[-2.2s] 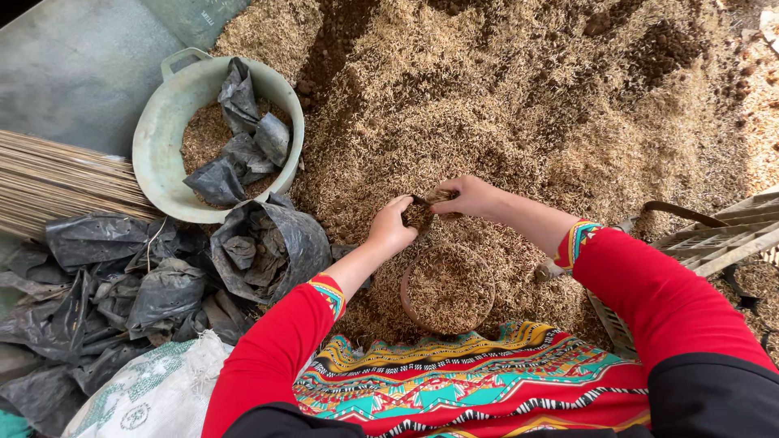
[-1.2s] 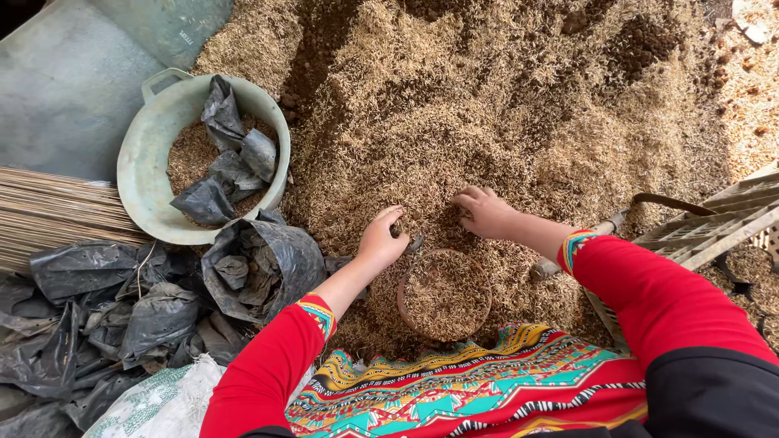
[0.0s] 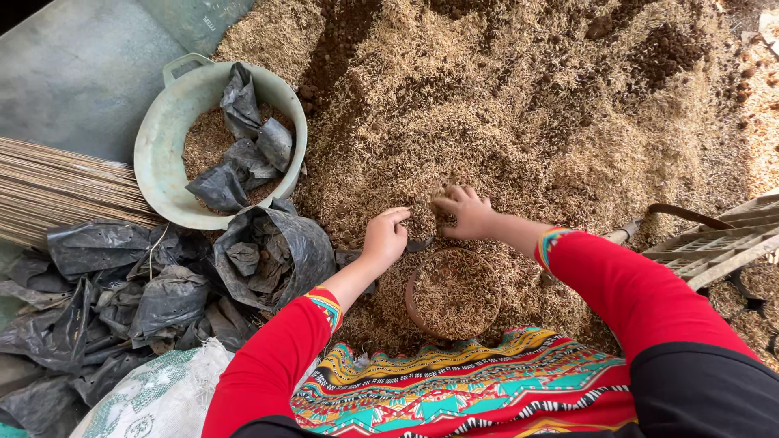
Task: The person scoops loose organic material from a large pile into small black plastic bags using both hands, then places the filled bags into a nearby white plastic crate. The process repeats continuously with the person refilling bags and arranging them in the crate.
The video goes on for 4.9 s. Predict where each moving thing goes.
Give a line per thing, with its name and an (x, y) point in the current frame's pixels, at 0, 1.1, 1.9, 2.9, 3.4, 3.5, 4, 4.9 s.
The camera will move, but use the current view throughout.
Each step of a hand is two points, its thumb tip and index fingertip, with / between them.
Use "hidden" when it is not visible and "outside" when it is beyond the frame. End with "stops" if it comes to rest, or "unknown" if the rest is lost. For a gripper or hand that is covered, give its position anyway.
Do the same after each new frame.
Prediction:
small black plastic planting bag: (417, 231) (417, 234) (446, 269) (443, 284) (443, 279) (444, 284) (437, 279) (428, 282)
left hand: (399, 225)/(410, 212) (398, 229)/(408, 210) (423, 264)/(436, 244) (441, 301)/(438, 286) (440, 298)/(441, 290) (437, 296)/(441, 293) (427, 270)/(424, 261) (423, 258)/(422, 258)
right hand: (446, 229)/(435, 199) (422, 217)/(424, 214) (470, 300)/(463, 272) (454, 284)/(440, 272) (448, 277)/(441, 270) (449, 283)/(446, 278) (492, 236)/(485, 222) (444, 284)/(431, 270)

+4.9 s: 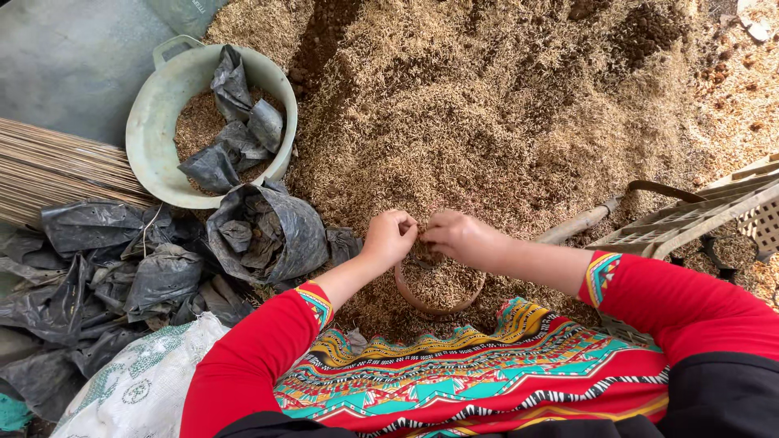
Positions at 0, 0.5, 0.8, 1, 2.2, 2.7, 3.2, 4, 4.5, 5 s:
small black plastic planting bag: (421, 252) (421, 253) (420, 257) (421, 254) (430, 251) (436, 257) (431, 270) (426, 250) (439, 255) (435, 253)
left hand: (416, 230)/(415, 230) (416, 230)/(415, 230) (418, 232)/(415, 232) (418, 234)/(414, 235) (419, 241)/(411, 241) (424, 255)/(420, 277) (420, 265)/(429, 274) (424, 239)/(427, 227) (430, 242)/(418, 241) (424, 249)/(410, 259)
right hand: (436, 251)/(424, 238) (444, 252)/(425, 240) (449, 264)/(426, 254) (446, 268)/(425, 259) (477, 211)/(465, 208) (458, 230)/(443, 221) (444, 257)/(429, 250) (446, 255)/(432, 246) (451, 243)/(453, 238) (450, 246)/(442, 231)

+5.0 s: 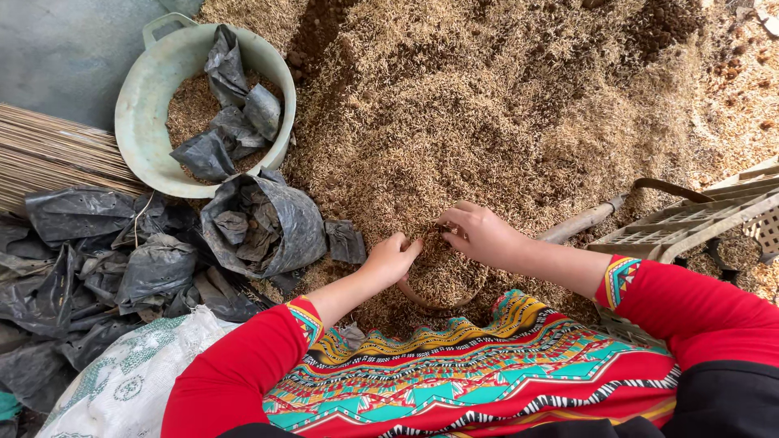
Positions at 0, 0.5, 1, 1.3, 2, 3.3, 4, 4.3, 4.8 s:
left hand: (421, 242)/(407, 253) (420, 244)/(416, 256) (420, 244)/(414, 257) (421, 249)/(413, 260) (417, 234)/(419, 226) stops
right hand: (447, 240)/(439, 225) (444, 256)/(429, 250) (458, 272)/(434, 262) (451, 248)/(433, 244) (468, 238)/(455, 231) (437, 231)/(436, 219) (431, 239)/(433, 224) (434, 246)/(436, 222) (434, 237)/(431, 221)

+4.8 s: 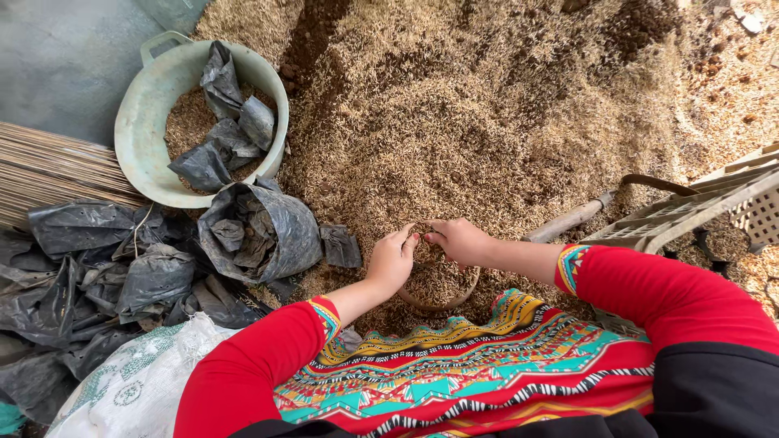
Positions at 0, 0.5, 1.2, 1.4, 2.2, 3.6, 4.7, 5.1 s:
small black plastic planting bag: (425, 247) (476, 222) outside outside (726, 235) hidden hidden hidden
flat folded black plastic bag: (340, 246) (340, 246) (340, 246) (340, 246) (340, 246) (340, 246) (339, 217) hidden
left hand: (416, 236)/(414, 225) (446, 189)/(467, 214) (688, 225)/(678, 244) (671, 235)/(668, 219) (689, 247)/(703, 209) (271, 248)/(270, 249) (300, 210)/(309, 204) (94, 255)/(40, 258)
right hand: (429, 237)/(425, 222) (495, 211)/(486, 213) outside outside (742, 238)/(735, 233) (617, 177)/(612, 168) (383, 228)/(381, 219) (426, 223)/(423, 221)

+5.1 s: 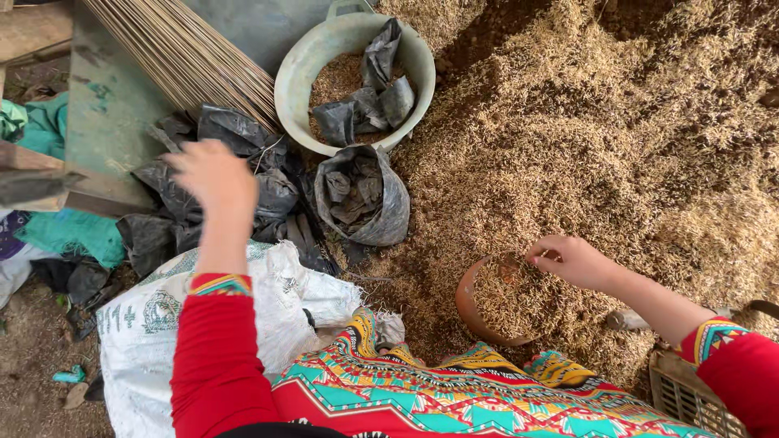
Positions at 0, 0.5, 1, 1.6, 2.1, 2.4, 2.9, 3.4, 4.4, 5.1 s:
small black plastic planting bag: hidden hidden (483, 203) (538, 221) (543, 208) (550, 210) (550, 231) (537, 224) (530, 223) (498, 220)
left hand: (247, 160)/(211, 145) (360, 191)/(362, 187) (466, 189)/(469, 185) (523, 202)/(523, 205) (527, 218)/(520, 192) (534, 214)/(536, 209) (541, 224)/(532, 219) (528, 216)/(529, 198) (507, 220)/(523, 212) (483, 218)/(491, 215)
right hand: (530, 261)/(526, 258) (525, 276)/(518, 274) (509, 222)/(503, 218) (542, 240)/(547, 220) (551, 236)/(553, 215) (554, 230)/(559, 217) (560, 229)/(564, 215) (549, 225)/(559, 220) (528, 224)/(534, 213) (537, 236)/(528, 229)

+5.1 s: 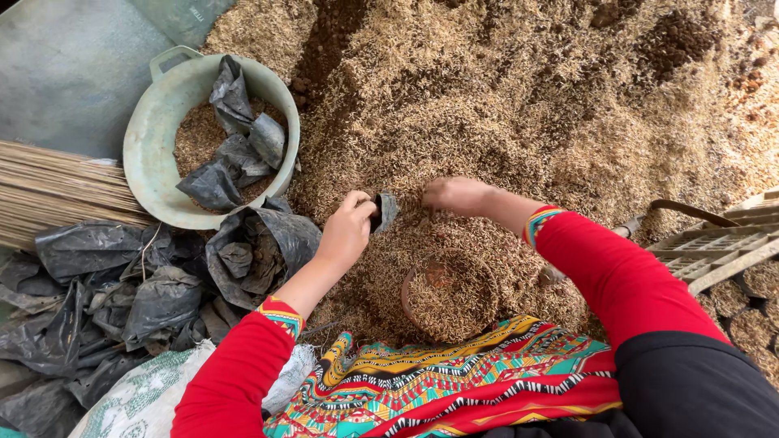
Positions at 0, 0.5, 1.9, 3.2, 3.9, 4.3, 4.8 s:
small black plastic planting bag: (382, 212) (411, 232) (438, 281) (444, 276) (435, 268) (426, 256) (440, 273)
left hand: (368, 217)/(373, 210) (395, 238)/(406, 225) (425, 283)/(436, 276) (429, 277)/(446, 269) (419, 262)/(430, 255) (421, 264)/(421, 261) (424, 265)/(433, 260)
right hand: (434, 206)/(424, 202) (481, 174)/(489, 170) (476, 205)/(474, 200) (492, 190)/(504, 163) (444, 220)/(442, 201) (445, 267)/(433, 242) (468, 227)/(485, 214)

